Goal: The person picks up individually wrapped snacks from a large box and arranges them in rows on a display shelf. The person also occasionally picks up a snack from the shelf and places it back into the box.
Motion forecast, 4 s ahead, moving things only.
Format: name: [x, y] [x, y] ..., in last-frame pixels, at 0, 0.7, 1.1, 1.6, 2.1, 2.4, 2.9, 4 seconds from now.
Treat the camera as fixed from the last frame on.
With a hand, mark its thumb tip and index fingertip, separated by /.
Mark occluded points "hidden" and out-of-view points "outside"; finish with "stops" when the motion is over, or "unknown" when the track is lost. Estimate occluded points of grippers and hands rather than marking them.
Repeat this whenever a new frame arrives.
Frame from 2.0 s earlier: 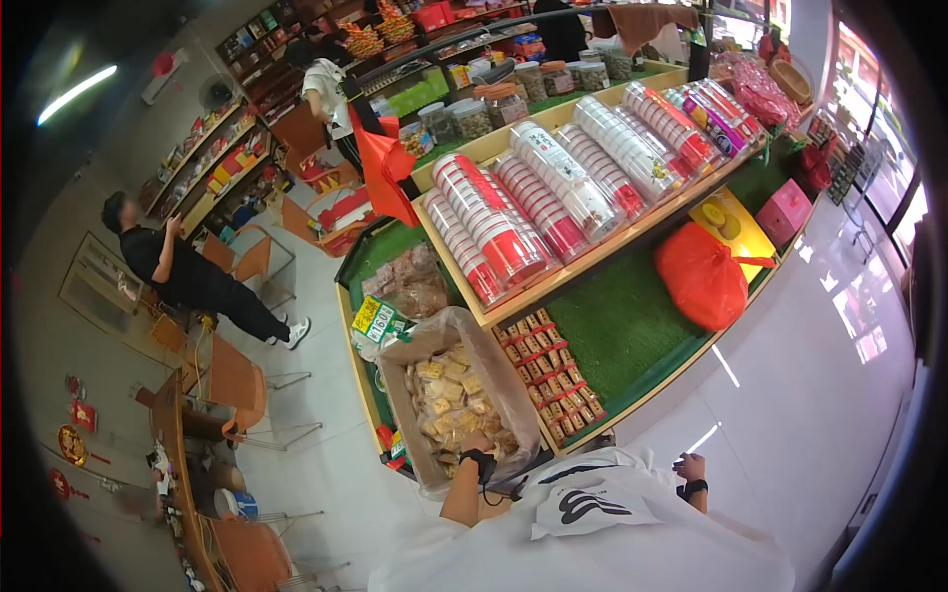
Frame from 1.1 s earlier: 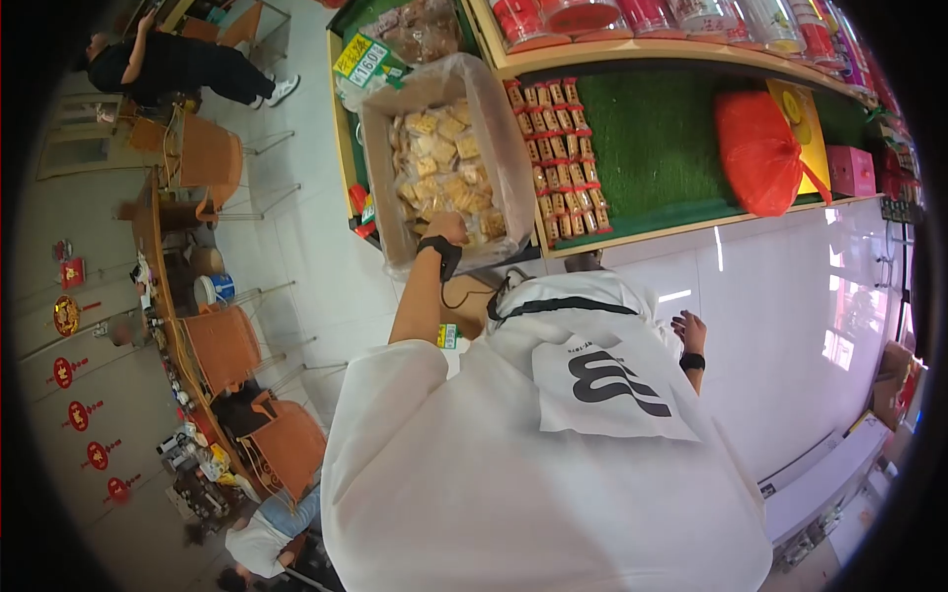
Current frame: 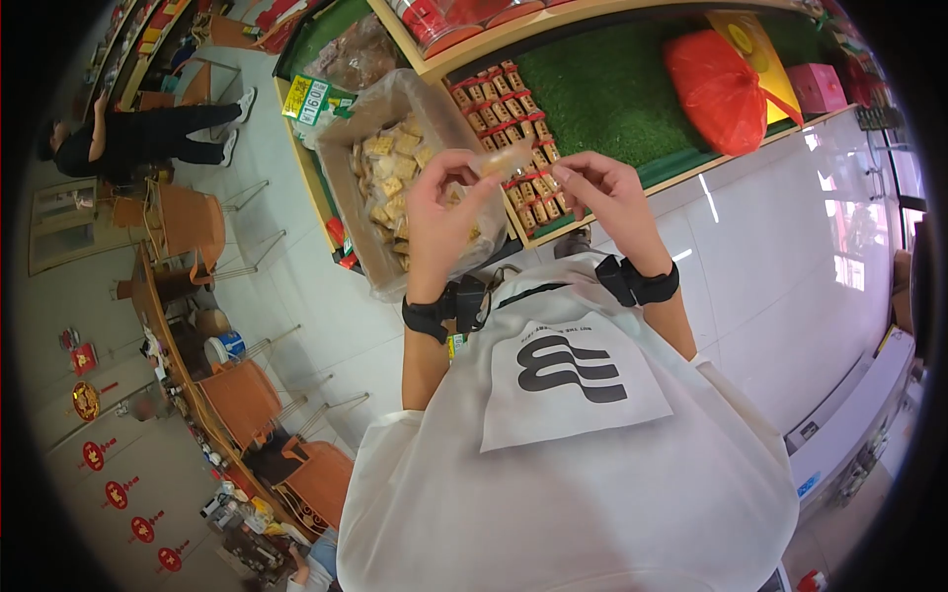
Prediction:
clear-wrapped square cracker: [507, 160] [547, 167] [585, 156] [616, 161] [587, 181] stops
left hand: [496, 184]/[484, 168] [510, 194]/[506, 168] [502, 179]/[503, 155] [506, 179]/[508, 165] [480, 226]/[480, 220] [485, 257]/[483, 250] [473, 257]/[473, 252] [459, 219]/[454, 224]
right hand: [566, 174]/[554, 174] [583, 183]/[576, 181] [619, 172]/[610, 169] [633, 168]/[628, 172] [601, 182]/[603, 183] [597, 186]/[601, 188] [607, 182]/[610, 184] [654, 240]/[649, 240]

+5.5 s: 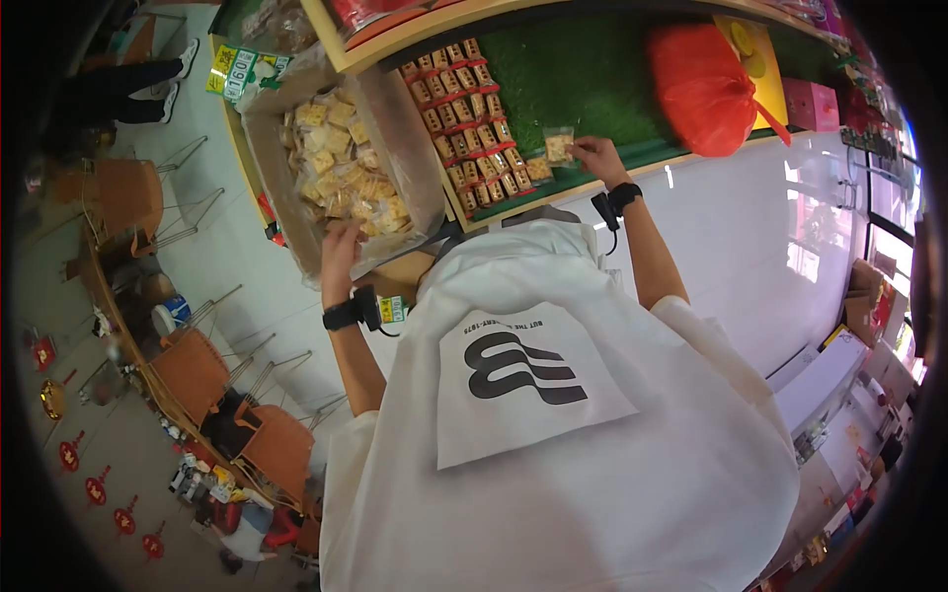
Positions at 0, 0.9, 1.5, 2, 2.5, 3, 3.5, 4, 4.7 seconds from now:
clear-wrapped square cracker: [558, 147] [527, 130] [527, 131] [532, 133] [524, 136] stops
clear-wrapped square cracker: hidden hidden hidden hidden hidden hidden [369, 200] [398, 170] [463, 148]
left hand: [353, 223]/[363, 225] [401, 273]/[408, 273] [398, 257]/[405, 257] [391, 264]/[398, 264] [345, 230]/[351, 231] [380, 213]/[374, 220] [369, 207]/[367, 208] [388, 210]/[379, 205] [414, 211]/[406, 202]
right hand: [568, 148]/[571, 153] [531, 135]/[536, 134] [532, 134]/[537, 134] [541, 139]/[547, 136] [536, 147]/[539, 138] [569, 145]/[571, 141] [594, 164]/[592, 160] [426, 164]/[430, 167] [488, 156]/[488, 154]

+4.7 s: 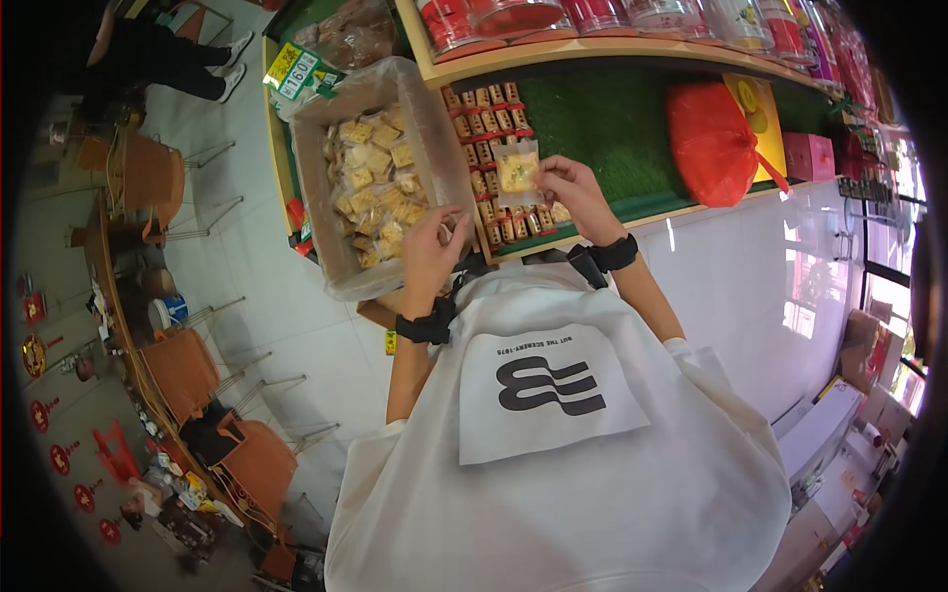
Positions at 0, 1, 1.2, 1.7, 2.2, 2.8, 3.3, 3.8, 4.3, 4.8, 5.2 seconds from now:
clear-wrapped square cracker: [517, 169] [557, 164] [562, 159] [574, 160] [568, 136] [545, 154] stops
left hand: [465, 220]/[457, 212] [538, 177]/[540, 183] [547, 174]/[547, 175] [562, 175]/[557, 175] [470, 226]/[470, 231] [454, 286]/[456, 288] [381, 231]/[389, 229] [353, 219]/[377, 220] [383, 214]/[394, 218] [390, 223]/[407, 232] [361, 221]/[380, 225]
right hand: [538, 178]/[537, 177] [592, 182]/[586, 179] [596, 173]/[587, 173] [589, 167]/[583, 171] [579, 138]/[576, 144] [553, 158]/[557, 163] [522, 117]/[511, 127] [389, 196]/[395, 207] [382, 220]/[397, 225] [406, 227]/[419, 230] [389, 214]/[380, 200]

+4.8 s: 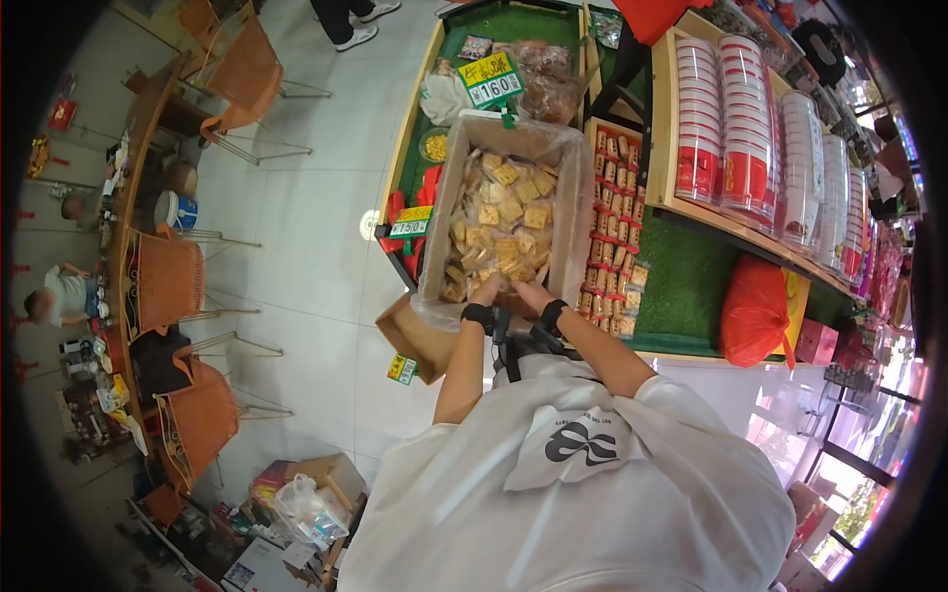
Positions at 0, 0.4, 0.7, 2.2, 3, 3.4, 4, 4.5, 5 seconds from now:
clear-wrapped square cracker: hidden [515, 263] [565, 263] [679, 261] hidden hidden hidden [646, 249] [646, 249]
left hand: [499, 271]/[504, 286] [494, 262]/[504, 273] [545, 253]/[550, 261] [681, 267]/[671, 265] [649, 268]/[640, 255] [664, 279]/[656, 264] [541, 269]/[542, 263] [502, 253]/[501, 262] [508, 249]/[502, 258]
right hand: [510, 283]/[513, 289] [525, 270]/[522, 253] [573, 270]/[572, 243] [683, 266]/[680, 262] [656, 256]/[656, 250] [666, 255]/[664, 251] [655, 254]/[638, 255] [549, 252]/[535, 261] [535, 258]/[529, 275]

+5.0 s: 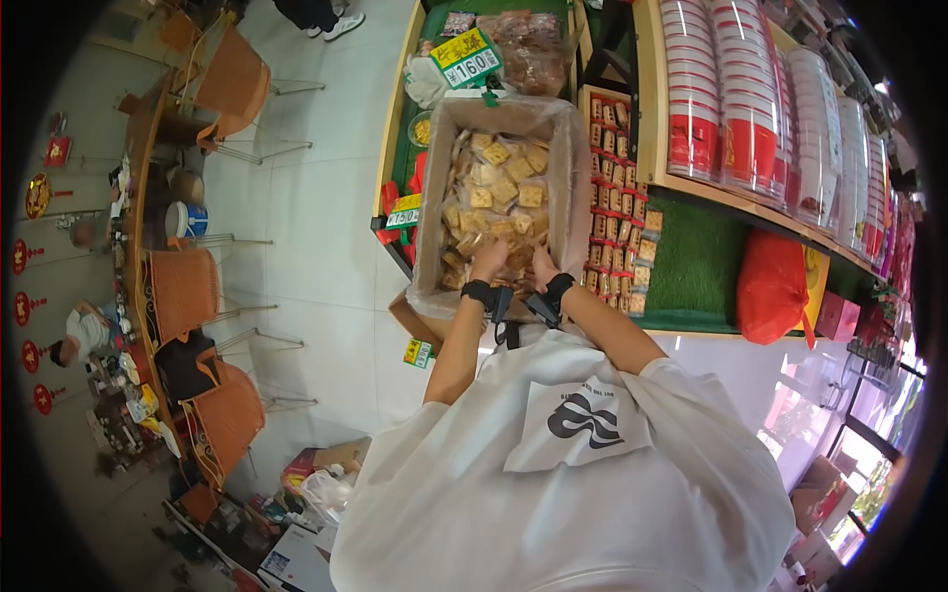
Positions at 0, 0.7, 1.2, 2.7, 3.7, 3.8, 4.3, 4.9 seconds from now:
clear-wrapped square cracker: hidden hidden hidden [507, 248] hidden hidden hidden [659, 197]
left hand: [502, 233]/[498, 241] [488, 236]/[489, 252] [481, 258]/[482, 272] [489, 240]/[492, 245] [660, 186]/[654, 187] [636, 194]/[634, 187] [664, 205]/[660, 207] [520, 255]/[525, 250]
right hand: [532, 239]/[530, 256] [533, 233]/[519, 248] [516, 252]/[509, 267] [528, 240]/[522, 248] [684, 203]/[682, 198] [694, 198]/[692, 192] [702, 212]/[690, 207] [618, 228]/[595, 233]

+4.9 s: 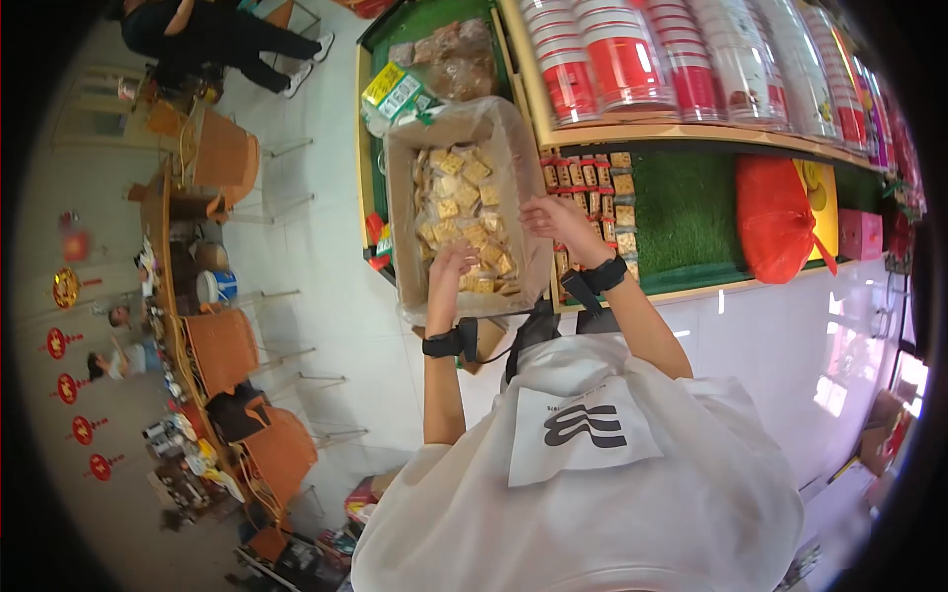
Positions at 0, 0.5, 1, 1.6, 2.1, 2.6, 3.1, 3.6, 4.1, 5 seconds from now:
clear-wrapped square cracker: hidden hidden hidden hidden hidden hidden hidden [467, 261] [489, 221] [632, 130]
left hand: [460, 250]/[469, 244] [415, 317]/[424, 306] [399, 343]/[409, 332] [421, 247]/[431, 249] [464, 237]/[469, 242] [450, 220]/[453, 227] [455, 225]/[449, 224] [458, 244]/[460, 248] [488, 245]/[489, 246] [557, 287]/[557, 281]
right hand: [540, 199]/[523, 211] [493, 242]/[492, 254] [485, 244]/[486, 255] [488, 237]/[490, 249] [497, 238]/[501, 250] [480, 208]/[481, 220] [470, 202]/[467, 209] [478, 234]/[477, 244] [509, 230]/[507, 230] [648, 139]/[646, 142]

